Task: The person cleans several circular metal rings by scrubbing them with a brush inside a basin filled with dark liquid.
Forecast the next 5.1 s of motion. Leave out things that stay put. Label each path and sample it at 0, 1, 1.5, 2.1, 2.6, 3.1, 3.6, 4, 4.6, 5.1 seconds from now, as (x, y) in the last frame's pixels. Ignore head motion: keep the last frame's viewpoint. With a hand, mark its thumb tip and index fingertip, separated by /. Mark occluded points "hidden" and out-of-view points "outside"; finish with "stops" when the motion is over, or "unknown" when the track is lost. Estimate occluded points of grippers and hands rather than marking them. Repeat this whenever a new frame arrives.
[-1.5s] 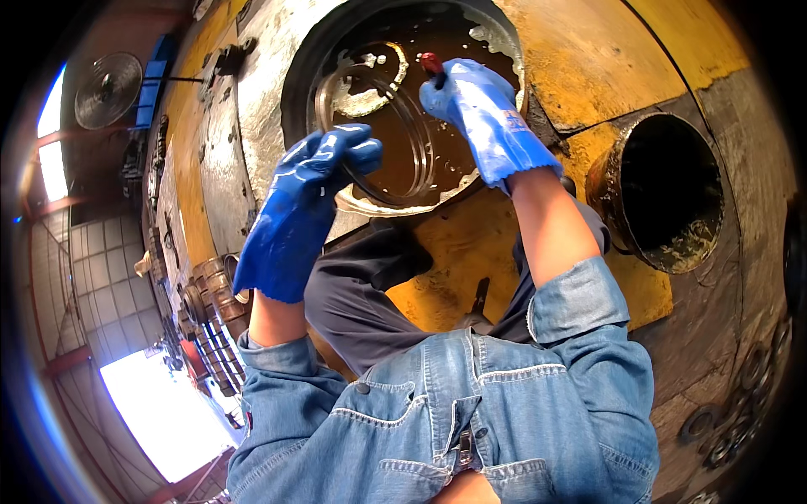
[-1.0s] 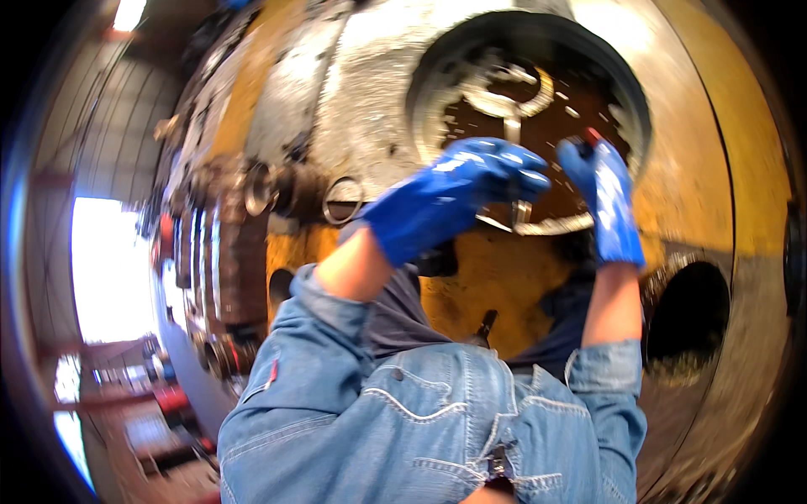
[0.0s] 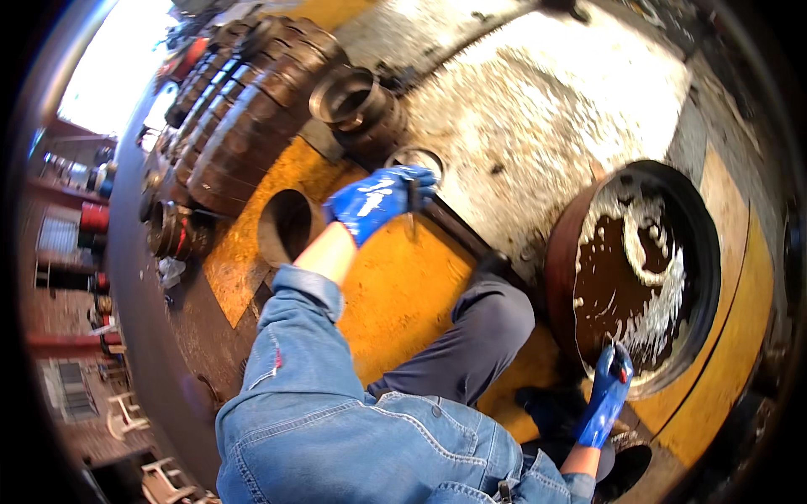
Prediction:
bunch of thin metal rings: (412, 202) (417, 173) (419, 174) (430, 177) stops
bunch of thin metal rings: hidden hidden hidden hidden hidden hidden hidden (650, 237) (651, 239) (695, 187)
brush with red-tipped black handle: (619, 363) (617, 394) (619, 396) (610, 364) (602, 343) (596, 331) (578, 337) (579, 333) (581, 332) (586, 327)
left hand: (417, 166)/(432, 170) (425, 201)/(424, 204) (425, 202)/(423, 200) (406, 219)/(408, 209) (566, 175)/(567, 178) (613, 289)/(610, 281) (614, 265)/(616, 251) (631, 260)/(625, 247) (637, 244)/(636, 237) (701, 181)/(690, 171)
right hand: (610, 351)/(613, 345) (609, 377)/(613, 371) (611, 378)/(615, 374) (603, 355)/(606, 349) (600, 344)/(597, 340) (592, 342)/(590, 339) (584, 345)/(583, 346) (582, 342)/(585, 340) (585, 342)/(587, 339) (589, 339)/(589, 337)

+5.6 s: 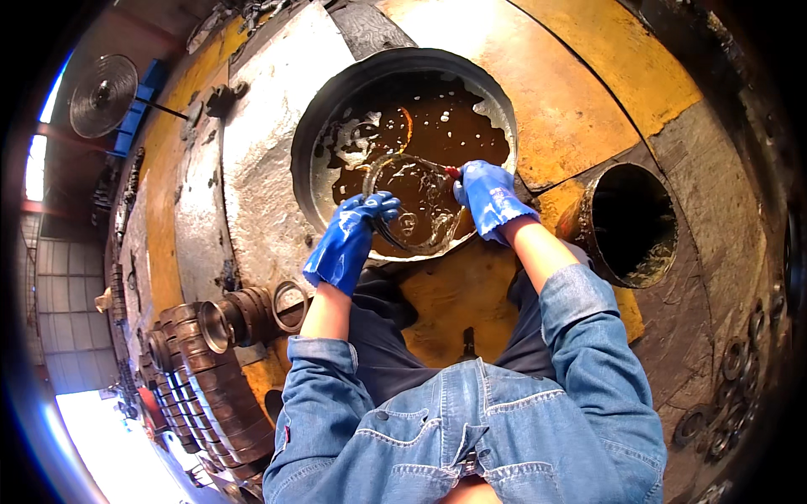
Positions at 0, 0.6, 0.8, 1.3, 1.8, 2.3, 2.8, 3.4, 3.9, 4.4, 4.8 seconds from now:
bunch of thin metal rings: (411, 202) (417, 217) (413, 213) (412, 214) (413, 229) (406, 214) (406, 215) (408, 214) (409, 218) stops
brush with red-tipped black handle: (455, 175) (408, 163) (438, 149) (432, 153) (393, 196) (425, 246) (420, 169) (420, 235) (407, 171) (401, 163) (397, 162)
left hand: (374, 195)/(381, 193) (396, 209)/(399, 198) (393, 212)/(394, 200) (394, 212)/(393, 198) (370, 194)/(392, 195) (383, 205)/(395, 204) (372, 193)/(393, 197) (365, 190)/(395, 193) (385, 201)/(396, 197) (382, 200)/(387, 192) (382, 204)/(385, 191)
right hand: (463, 191)/(469, 187) (395, 164)/(400, 174) (429, 151)/(436, 154) (424, 156)/(430, 163) (378, 205)/(380, 202) (423, 256)/(422, 254) (407, 178)/(414, 181) (415, 249)/(422, 246) (386, 185)/(386, 189) (386, 187)/(392, 190) (381, 178)/(385, 186)

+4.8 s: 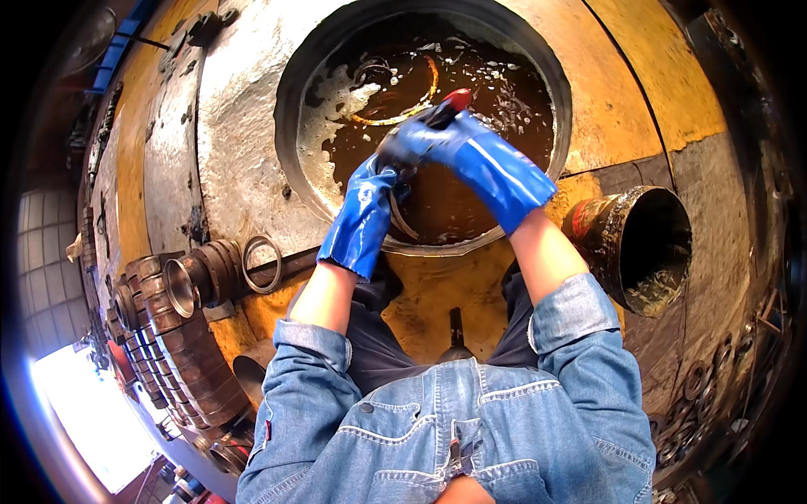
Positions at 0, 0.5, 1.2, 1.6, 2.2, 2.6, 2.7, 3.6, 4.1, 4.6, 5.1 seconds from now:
bunch of thin metal rings: (420, 190) (437, 183) (409, 196) (409, 183) (416, 185) (415, 181) (417, 180) (416, 180) (422, 189) (427, 178) (431, 181)
brush with red-tipped black handle: (430, 121) (496, 117) (412, 127) (449, 108) (438, 114) (491, 111) (482, 110) (445, 118) (422, 136) (485, 117) (477, 103)
left hand: (395, 166)/(400, 148) (417, 153)/(431, 156) (384, 168)/(395, 166) (392, 174)/(397, 166) (401, 174)/(404, 157) (396, 170)/(401, 160) (399, 167)/(404, 155) (404, 181)/(406, 155) (408, 175)/(414, 148) (411, 167)/(416, 160) (410, 169)/(420, 167)
right hand: (406, 139)/(407, 147) (483, 128)/(494, 135) (388, 150)/(392, 152) (417, 125)/(421, 134) (425, 120)/(430, 127) (479, 106)/(475, 115) (482, 90)/(476, 100) (418, 137)/(410, 144) (403, 150)/(399, 147) (473, 125)/(488, 133) (455, 110)/(465, 121)

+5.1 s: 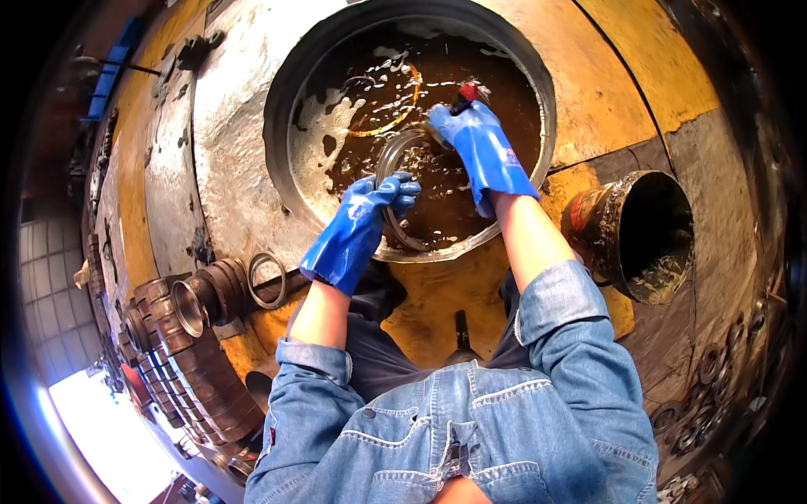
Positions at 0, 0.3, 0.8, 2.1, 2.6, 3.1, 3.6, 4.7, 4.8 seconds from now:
bunch of thin metal rings: (419, 188) (434, 174) (406, 192) (403, 189) (400, 189) (402, 198) (414, 188) (401, 188) (392, 197)
brush with red-tipped black handle: (458, 106) (485, 104) (432, 112) (449, 110) (425, 112) (400, 130) (472, 107) (435, 109) (395, 129)
left hand: (396, 179)/(407, 176) (415, 164)/(434, 162) (377, 178)/(387, 174) (385, 185)/(384, 166) (382, 183)/(382, 163) (384, 184)/(384, 163) (400, 166)/(416, 164) (383, 181)/(385, 168) (377, 183)/(379, 167)
right hand: (436, 116)/(447, 124) (470, 108)/(486, 116) (412, 126)/(411, 139) (434, 111)/(440, 126) (404, 126)/(415, 140) (389, 138)/(397, 154) (455, 114)/(467, 123) (400, 132)/(411, 130) (377, 154)/(387, 149)

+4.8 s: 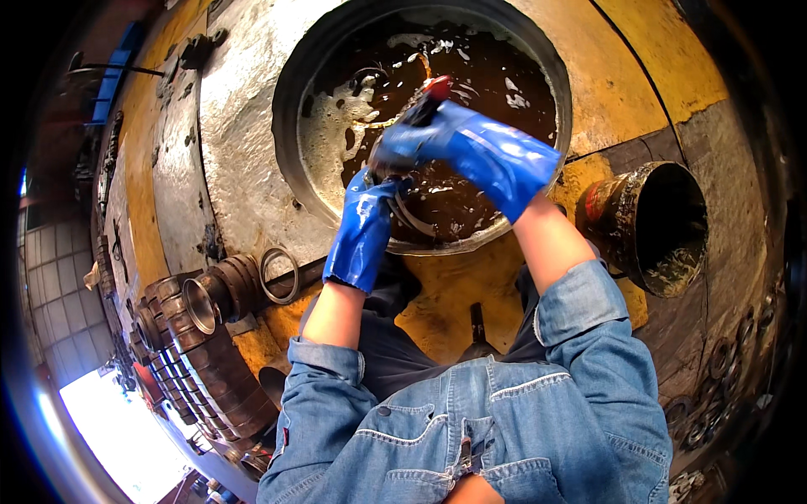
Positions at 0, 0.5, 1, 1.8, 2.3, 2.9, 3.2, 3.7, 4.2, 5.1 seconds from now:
bunch of thin metal rings: (411, 186) (418, 186) (423, 173) (412, 188) (424, 174) (446, 164) (417, 177) (418, 184) (420, 176) (413, 168)
brush with red-tipped black handle: (415, 117) (415, 118) (481, 104) (413, 114) (485, 103) (524, 93) (453, 101) (437, 103) (485, 102) (444, 200)
left hand: (396, 172)/(397, 156) (405, 176)/(404, 160) (405, 165)/(408, 155) (388, 160)/(392, 153) (399, 157)/(405, 154) (439, 157)/(452, 152) (393, 170)/(403, 164) (403, 173)/(404, 157) (407, 169)/(407, 151) (354, 145)/(399, 142)
right hand: (397, 142)/(406, 137) (394, 141)/(405, 141) (468, 119)/(480, 118) (404, 123)/(407, 131) (471, 123)/(482, 125) (506, 101)/(515, 107) (431, 118)/(428, 132) (416, 122)/(411, 132) (468, 113)/(483, 117) (434, 218)/(436, 209)

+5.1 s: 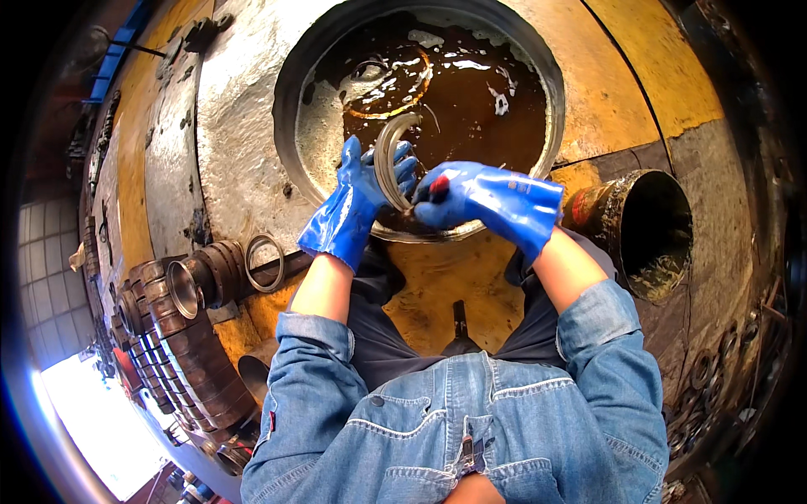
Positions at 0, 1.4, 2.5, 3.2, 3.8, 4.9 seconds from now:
bunch of thin metal rings: (403, 163) (410, 172) (411, 170) (431, 166) (408, 169) (456, 120)
brush with red-tipped black handle: (432, 193) (467, 113) (473, 100) (512, 100) (454, 96) (527, 87)
left hand: (347, 137)/(391, 138) (386, 147)/(400, 149) (392, 153)/(396, 144) (405, 144)/(427, 148) (387, 157)/(393, 154) (438, 148)/(444, 136)
right hand: (422, 210)/(423, 202) (456, 120)/(469, 119) (454, 108)/(457, 115) (500, 106)/(511, 115) (432, 106)/(436, 118) (504, 91)/(513, 97)

